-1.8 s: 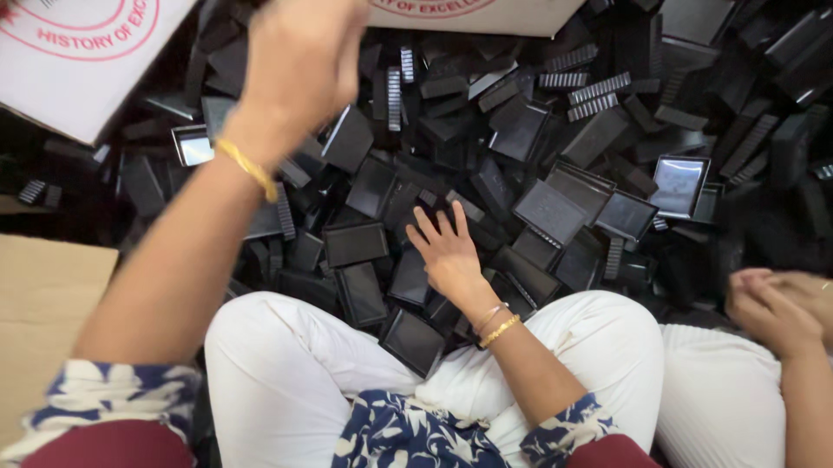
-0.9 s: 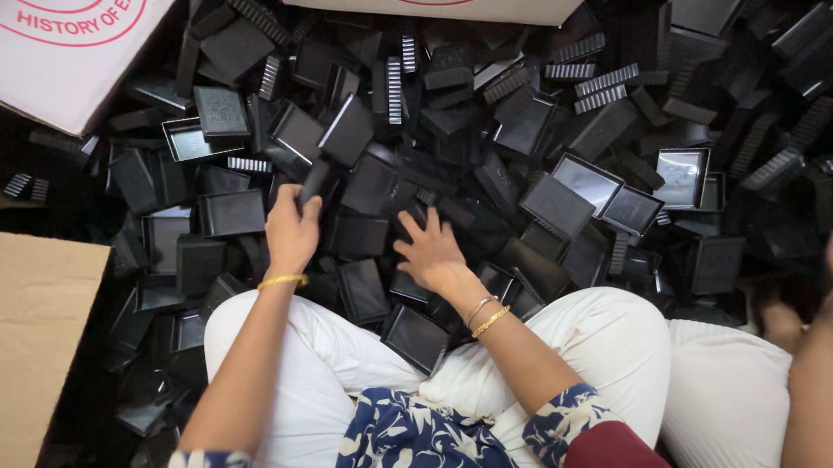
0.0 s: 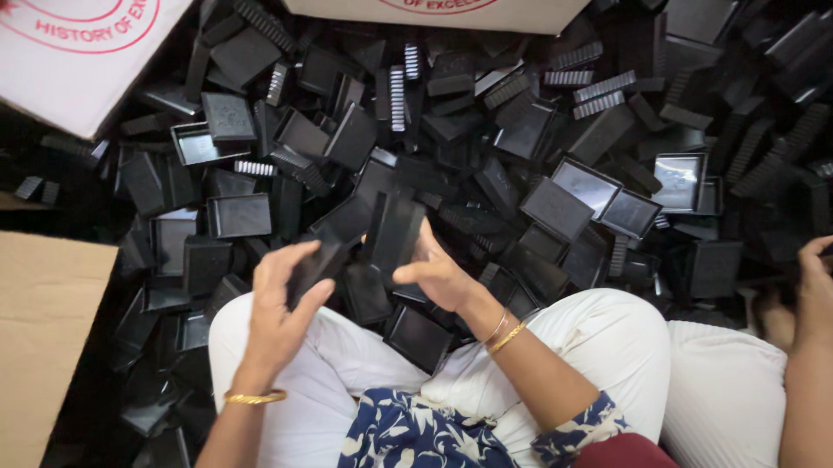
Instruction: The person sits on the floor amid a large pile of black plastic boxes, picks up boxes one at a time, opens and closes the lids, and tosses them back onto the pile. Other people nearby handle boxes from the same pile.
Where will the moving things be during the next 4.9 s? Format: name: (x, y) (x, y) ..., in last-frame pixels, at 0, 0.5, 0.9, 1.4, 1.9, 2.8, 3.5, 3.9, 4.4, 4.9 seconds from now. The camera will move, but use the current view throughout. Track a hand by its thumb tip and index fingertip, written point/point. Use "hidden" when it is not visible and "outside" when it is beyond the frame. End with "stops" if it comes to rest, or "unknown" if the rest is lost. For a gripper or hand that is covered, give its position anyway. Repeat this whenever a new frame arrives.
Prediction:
black plastic box lid: (316, 270) (375, 263) (369, 261) (383, 256) (374, 251) (380, 254) hidden hidden hidden hidden
black ribbed box half: (394, 234) (399, 251) (392, 257) (395, 266) (384, 242) (383, 241) hidden hidden hidden hidden
shallow black box tray: (342, 221) (342, 221) (342, 221) (342, 221) (342, 221) (342, 221) (342, 221) (358, 228) (333, 235) (333, 235)
plain black plastic box: (351, 135) (351, 135) (351, 135) (351, 135) (351, 135) (351, 135) (351, 135) (351, 135) (329, 134) (325, 130)
left hand: (338, 290)/(322, 251) (387, 290)/(376, 244) (378, 293)/(372, 247) (406, 299)/(361, 244) (363, 278)/(336, 238) (350, 272)/(340, 254) (346, 35)/(335, 21) (362, 208)/(344, 189) (354, 151)/(332, 121) (380, 197)/(363, 184)
right hand: (399, 276)/(390, 205) (383, 310)/(386, 210) (378, 309)/(383, 212) (377, 301)/(398, 208) (397, 248)/(397, 210) (399, 257)/(411, 231) (431, 319)/(391, 289) (417, 305)/(392, 282) (412, 298)/(390, 261) (404, 235)/(433, 185)

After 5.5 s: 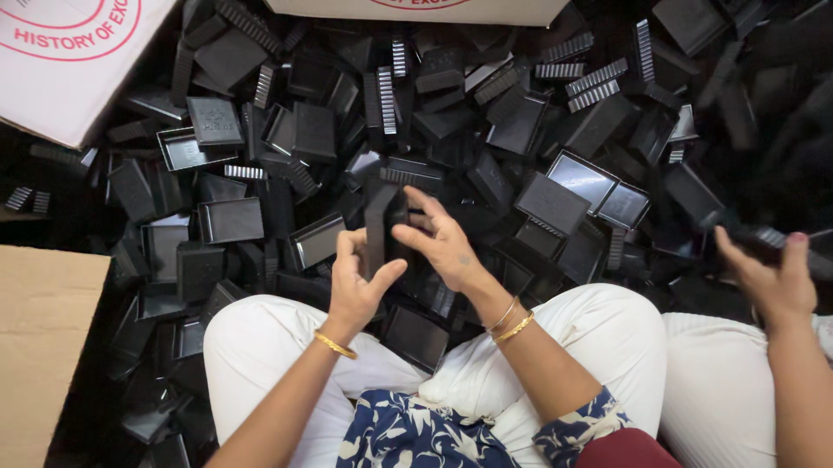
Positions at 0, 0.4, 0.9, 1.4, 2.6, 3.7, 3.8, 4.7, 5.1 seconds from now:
black plastic box lid: (376, 234) (385, 244) (373, 251) (393, 237) hidden hidden hidden hidden hidden
black ribbed box half: (394, 221) (399, 223) (387, 228) (409, 234) hidden hidden hidden hidden hidden
black plastic box lid: hidden hidden hidden hidden hidden (306, 226) (354, 267) (364, 236) (360, 253)
black ribbed box half: hidden hidden hidden hidden (382, 205) (382, 236) (386, 252) (385, 235) (381, 241)
left hand: (404, 262)/(377, 227) (411, 273)/(374, 222) (406, 279)/(359, 236) (416, 295)/(371, 239) (320, 29)/(323, 6) (281, 191)/(285, 189) (341, 232)/(345, 228) (373, 261)/(357, 224) (378, 273)/(350, 234)
right hand: (399, 233)/(405, 192) (411, 235)/(399, 190) (401, 265)/(393, 191) (421, 219)/(413, 183) (396, 304)/(359, 261) (376, 265)/(380, 204) (379, 264)/(369, 216) (382, 262)/(378, 205) (388, 276)/(374, 203)

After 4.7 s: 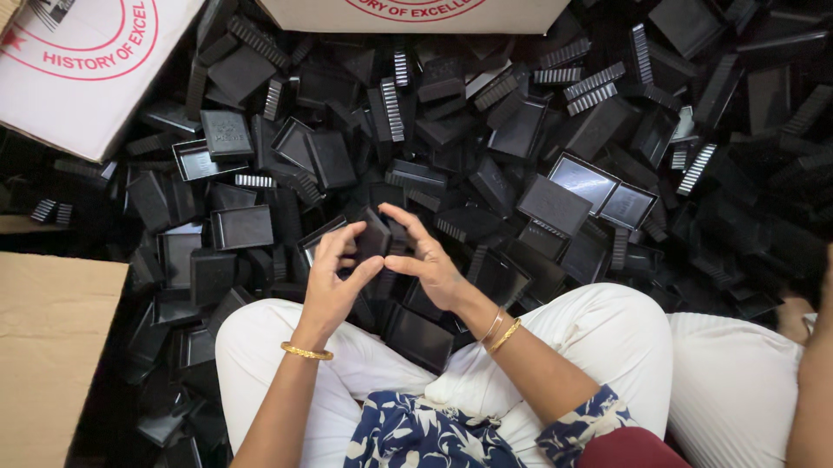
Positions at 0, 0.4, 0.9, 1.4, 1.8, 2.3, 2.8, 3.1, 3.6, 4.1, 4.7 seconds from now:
black plastic box lid: (370, 239) (366, 255) (344, 235) (363, 253) (361, 251) (366, 264) (370, 263) (367, 262) (372, 265) (385, 263) (420, 231)
black ribbed box half: (391, 239) (387, 245) (374, 238) (383, 257) (384, 244) (387, 252) (389, 253) (389, 250) (401, 245) (412, 249) (434, 249)
left hand: (379, 263)/(363, 228) (384, 275)/(357, 237) (359, 251)/(322, 220) (375, 270)/(350, 234) (369, 267)/(349, 227) (377, 286)/(359, 244) (382, 289)/(366, 248) (376, 292)/(365, 249) (385, 295)/(367, 248) (394, 294)/(381, 249) (424, 294)/(401, 239)
right hand: (386, 263)/(382, 208) (392, 277)/(379, 207) (403, 237)/(402, 199) (379, 294)/(365, 242) (393, 261)/(390, 216) (387, 272)/(383, 224) (391, 278)/(390, 241) (389, 283)/(399, 227) (401, 282)/(403, 213) (407, 280)/(406, 210) (466, 212)/(431, 191)

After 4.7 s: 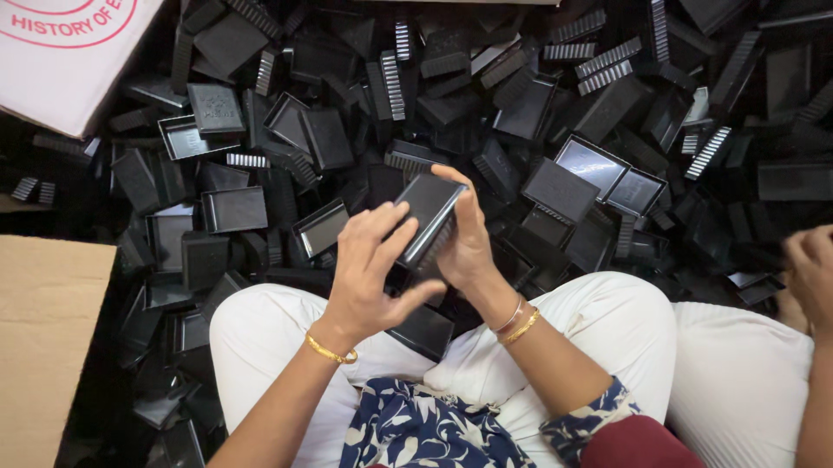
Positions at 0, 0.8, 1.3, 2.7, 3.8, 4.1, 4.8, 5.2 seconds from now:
black plastic box lid: (423, 216) (312, 105) hidden hidden hidden hidden hidden hidden
black ribbed box half: (436, 234) (323, 92) hidden hidden hidden hidden hidden hidden
black ribbed box half: hidden hidden hidden (435, 149) (438, 172) (437, 172) (431, 201) (447, 181)
glossy black box tray: hidden hidden hidden (388, 195) (374, 197) (378, 198) (343, 192) (386, 199)
left hand: (427, 281)/(404, 224) (291, 142)/(249, 111) outside (403, 259)/(398, 214) (424, 246)/(439, 232) (434, 238)/(442, 230) (289, 175)/(296, 170) (407, 259)/(415, 248)
right hand: (472, 196)/(435, 174) (392, 249)/(400, 201) (412, 268)/(397, 230) (461, 170)/(452, 165) (444, 186)/(470, 159) (442, 187)/(469, 161) (434, 201)/(461, 149) (454, 186)/(486, 142)

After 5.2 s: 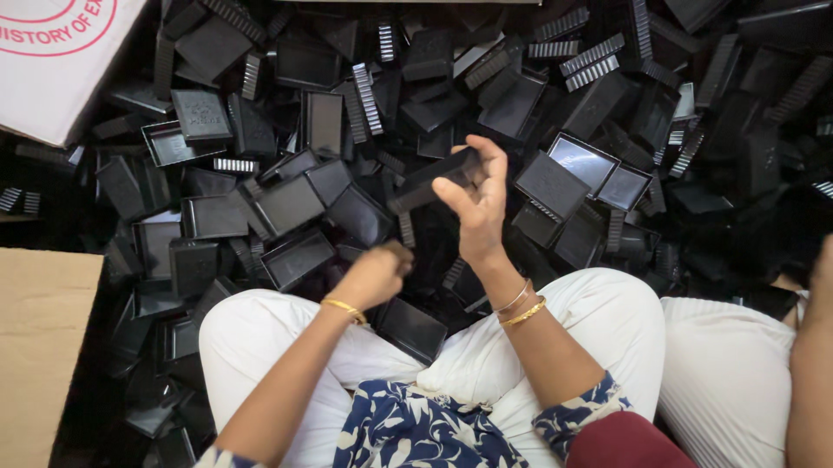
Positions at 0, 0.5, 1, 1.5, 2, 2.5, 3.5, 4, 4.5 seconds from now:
black ribbed box half: (433, 181) (433, 185) (429, 188) (425, 190) (438, 178) (399, 206) (408, 225) (366, 160) hidden
black plastic box lid: hidden hidden hidden hidden (363, 216) (364, 209) (393, 217) (363, 171) hidden
left hand: (399, 260)/(406, 249) (408, 250)/(400, 251) (413, 246)/(405, 247) (408, 266)/(414, 254) (367, 227)/(357, 213) (383, 220)/(345, 217) (383, 244)/(374, 205) (347, 180)/(324, 141) (267, 5)/(265, 2)
right hand: (440, 186)/(472, 141) (431, 191)/(465, 143) (425, 194)/(457, 147) (421, 196)/(453, 148) (441, 188)/(479, 140) (395, 234)/(396, 178) (423, 203)/(415, 159) (407, 209)/(415, 179) (392, 270)/(385, 236)

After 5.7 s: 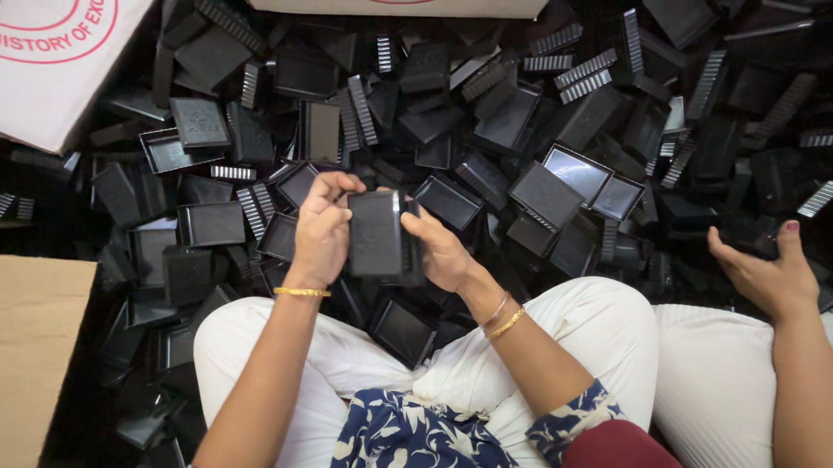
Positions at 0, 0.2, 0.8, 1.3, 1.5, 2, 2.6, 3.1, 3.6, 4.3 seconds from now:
black ribbed box lid: (376, 234) (377, 227) (405, 230) (412, 229) (418, 219) (391, 202) (320, 88) hidden hidden hidden
black ribbed box half: (411, 244) (411, 238) (429, 233) (426, 230) (431, 222) (391, 189) hidden hidden hidden hidden
glossy black box half: (448, 203) (448, 203) (448, 203) (448, 203) (445, 202) (440, 200) (436, 199) (418, 178) (407, 199) (408, 188)
left hand: (351, 213)/(349, 185) (365, 205)/(357, 190) (417, 246)/(394, 198) (440, 284)/(395, 200) (418, 262)/(400, 202) (365, 219)/(358, 186) (332, 93)/(319, 67) (321, 196)/(310, 182) (319, 127)/(283, 109) (302, 89)/(288, 85)
right hand: (407, 215)/(380, 195) (416, 202)/(379, 196) (441, 192)/(414, 165) (448, 192)/(419, 167) (458, 183)/(424, 162) (425, 194)/(424, 173) (440, 237)/(438, 213) (413, 217)/(431, 190) (399, 221)/(422, 196) (392, 235)/(410, 203)

